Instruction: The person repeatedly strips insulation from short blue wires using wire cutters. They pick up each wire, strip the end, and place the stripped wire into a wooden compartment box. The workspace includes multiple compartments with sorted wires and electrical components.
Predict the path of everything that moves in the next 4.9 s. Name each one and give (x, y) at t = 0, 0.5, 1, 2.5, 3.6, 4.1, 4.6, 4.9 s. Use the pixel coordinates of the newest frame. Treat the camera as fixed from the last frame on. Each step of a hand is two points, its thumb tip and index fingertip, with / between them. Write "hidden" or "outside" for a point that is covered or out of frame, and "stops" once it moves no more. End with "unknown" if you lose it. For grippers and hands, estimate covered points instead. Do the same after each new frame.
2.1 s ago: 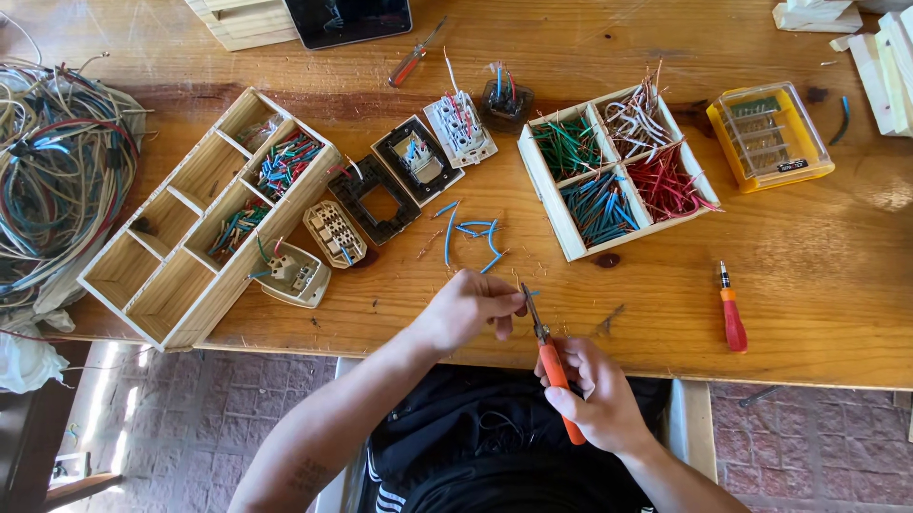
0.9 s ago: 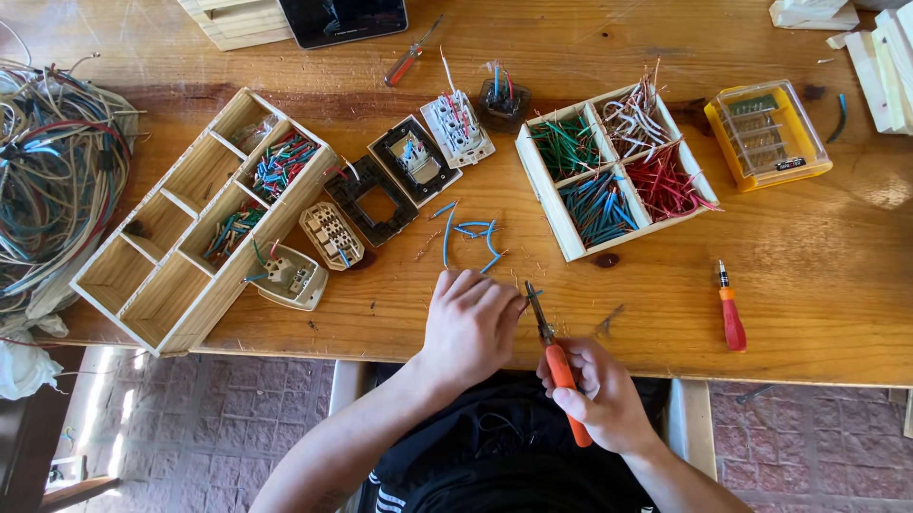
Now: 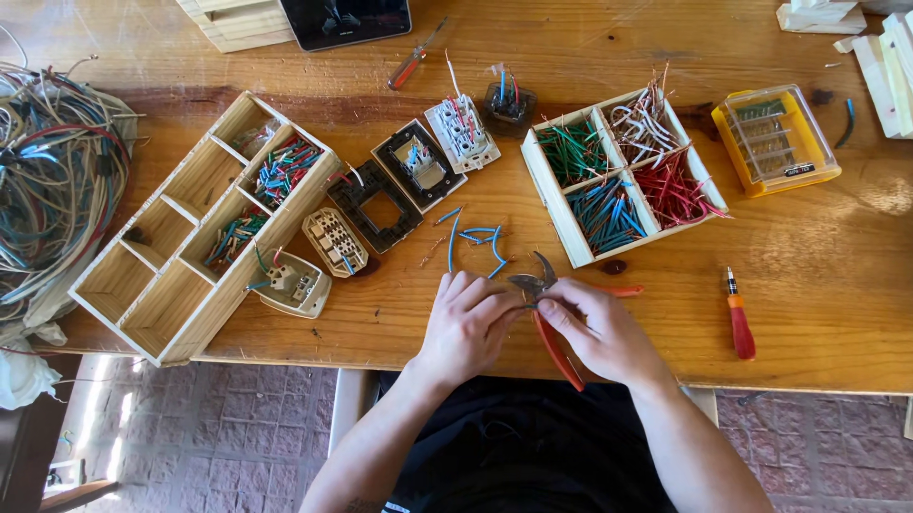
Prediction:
short blue wire: (529, 306) (480, 283) hidden hidden (459, 261) (466, 266) stops
short blue wire: hidden hidden hidden hidden hidden (621, 193) (555, 288) (546, 300)
left hand: (521, 307)/(521, 304) (478, 282)/(473, 285) (522, 318)/(524, 293) (388, 248)/(391, 239) (473, 271)/(465, 247) (493, 270)/(490, 254) (567, 302)/(559, 283) (549, 310)/(546, 305)
right hand: (539, 301)/(530, 307) (570, 301)/(567, 296) (536, 317)/(531, 319) (655, 206)/(649, 204) (605, 221)/(597, 222) (629, 193)/(628, 186) (576, 294)/(567, 280) (568, 303)/(563, 299)

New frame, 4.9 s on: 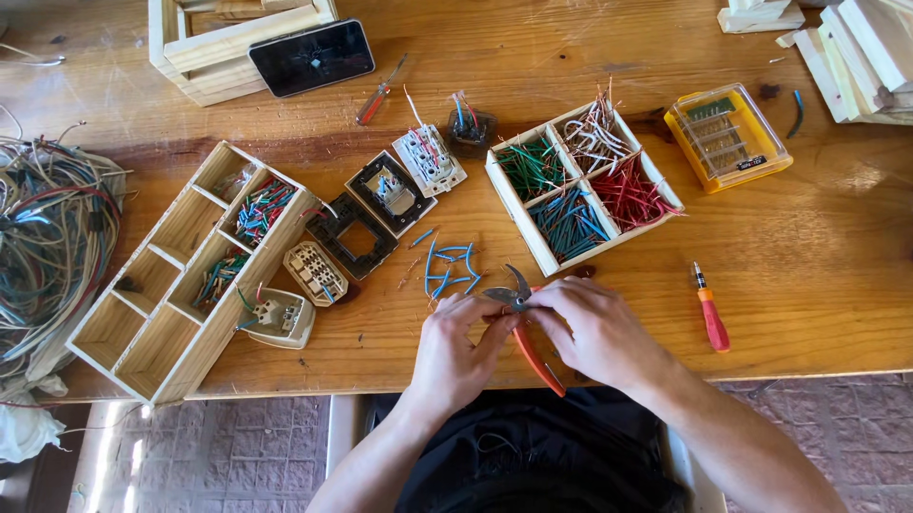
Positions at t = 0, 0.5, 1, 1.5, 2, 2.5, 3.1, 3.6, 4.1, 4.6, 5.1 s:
orange-handled wire cutters: (524, 313) (524, 313) (543, 319) (531, 379) (531, 375) (535, 378) (532, 382) stops
short blue wire: (512, 311) (505, 328) (495, 316) (498, 316) (502, 318) (507, 324) (508, 324) (501, 332) stops
left hand: (515, 320)/(512, 315) (496, 337)/(496, 333) (480, 325)/(482, 322) (485, 325)/(486, 320) (487, 322)/(484, 321) (494, 325)/(489, 329) (503, 339)/(495, 339) (490, 316)/(488, 340) (476, 342)/(486, 335) (487, 326)/(488, 333) (481, 326)/(475, 343)
right hand: (534, 312)/(528, 308) (513, 334)/(508, 316) (530, 355)/(558, 300) (521, 382)/(507, 364) (517, 380)/(509, 354) (521, 383)/(514, 354) (517, 387)/(514, 364) (521, 395)/(511, 365) (515, 379)/(502, 371) (515, 391)/(508, 365) (515, 397)/(509, 364)

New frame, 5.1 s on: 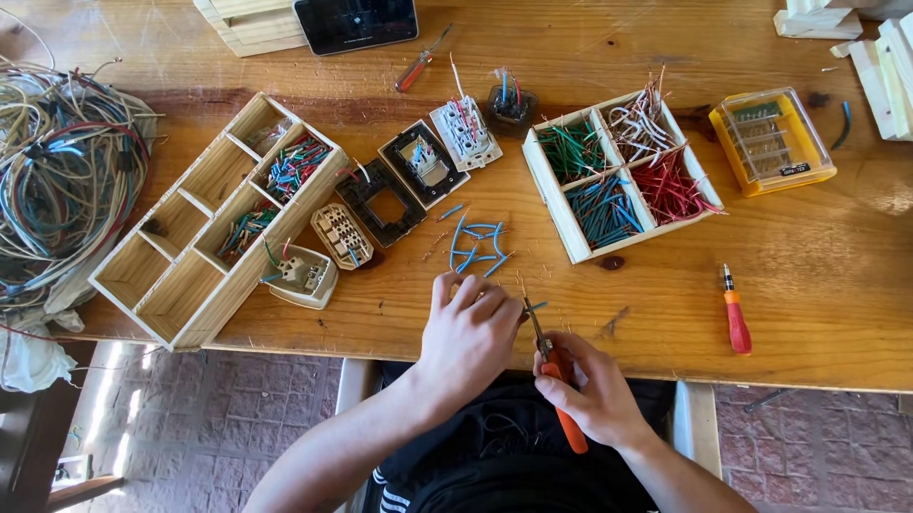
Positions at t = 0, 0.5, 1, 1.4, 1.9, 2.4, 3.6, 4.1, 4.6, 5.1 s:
orange-handled wire cutters: (551, 370) (554, 377) (561, 373) (562, 372) (564, 375) (555, 308) (547, 306) stops
short blue wire: (531, 309) (524, 322) (539, 308) (542, 305) (548, 312) (523, 282) (526, 290) (526, 297) stops
left hand: (513, 305)/(506, 320) (517, 312)/(515, 326) (517, 305)/(523, 310) (527, 311)/(527, 313) (536, 305)/(535, 335) (510, 281)/(515, 282) (516, 286)/(509, 288) (520, 296)/(517, 292) (523, 304)/(522, 305) (516, 298)/(510, 301)
right hand: (537, 379)/(533, 347) (538, 387)/(535, 368) (550, 380)/(538, 354) (551, 379)/(541, 353) (550, 385)/(548, 355) (544, 330)/(557, 285) (538, 291)/(536, 290) (542, 293)/(533, 316) (538, 296)/(535, 295) (541, 299)/(538, 296)

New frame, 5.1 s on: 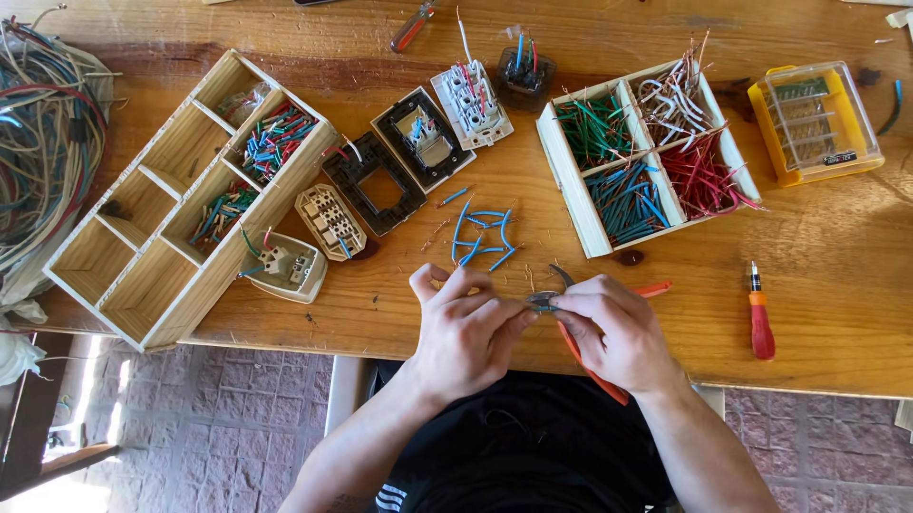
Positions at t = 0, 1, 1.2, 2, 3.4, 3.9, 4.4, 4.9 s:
left hand: (529, 308)/(522, 310) (523, 302)/(522, 310) (525, 297)/(528, 292) (531, 303)/(531, 302) (530, 302)/(525, 303) stops

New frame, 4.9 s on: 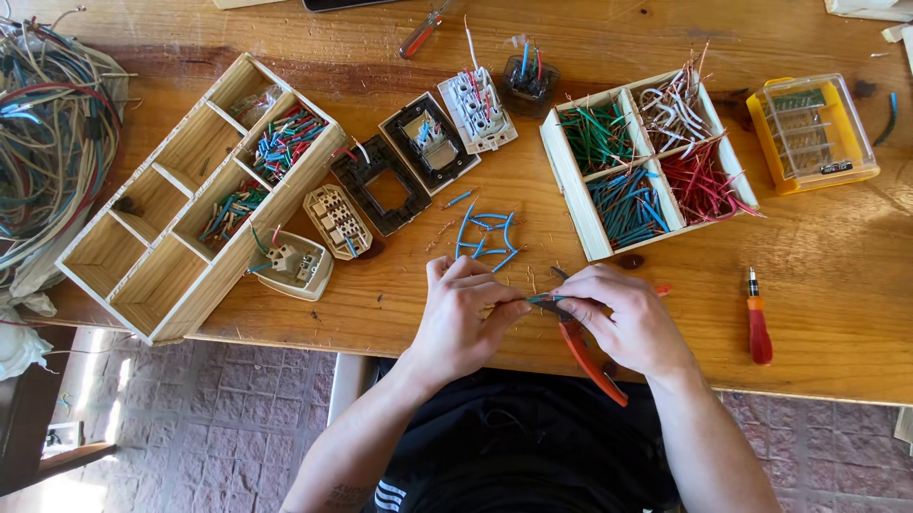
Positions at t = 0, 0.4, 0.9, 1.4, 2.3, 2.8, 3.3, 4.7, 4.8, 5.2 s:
orange-handled wire cutters: (571, 322) (571, 322) (571, 322) (571, 322) (571, 322) (571, 322) (571, 322) (564, 361) stops
short blue wire: (538, 299) (523, 294) (508, 256) (494, 219) stops
short blue wire: hidden hidden hidden hidden hidden (632, 241) (553, 323) (548, 300) stops
left hand: (526, 305)/(523, 304) (517, 297)/(512, 298) (486, 247)/(484, 208) (510, 310)/(511, 304) (436, 255)/(438, 254) (528, 298)/(533, 287) (559, 329)/(560, 317) (544, 313)/(542, 303) (545, 313)/(543, 303) (543, 307)/(536, 292)
right hand: (564, 300)/(551, 294) (576, 295)/(572, 292) (579, 298)/(574, 294) (537, 331)/(537, 308) (647, 206)/(634, 197) (620, 255)/(640, 233) (565, 328)/(571, 297) (567, 391)/(545, 358) stops

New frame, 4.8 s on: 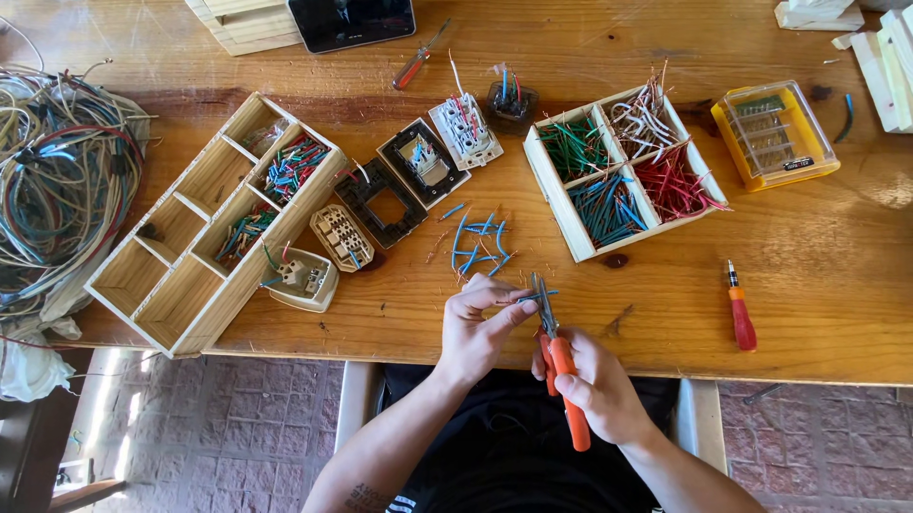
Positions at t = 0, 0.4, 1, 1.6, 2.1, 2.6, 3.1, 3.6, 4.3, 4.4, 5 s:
left hand: (535, 307)/(533, 298) (533, 301)/(526, 288) (526, 296)/(522, 295) (526, 299)/(522, 303) (514, 300)/(501, 322) (522, 297)/(515, 304) (522, 301)/(510, 302) (512, 299)/(515, 322) (519, 302)/(506, 301) (513, 302)/(506, 302) (514, 294)/(507, 299)
right hand: (558, 375)/(539, 352) (560, 373)/(539, 349) (551, 369)/(536, 353) (551, 368)/(539, 354) (542, 381)/(533, 357) stops

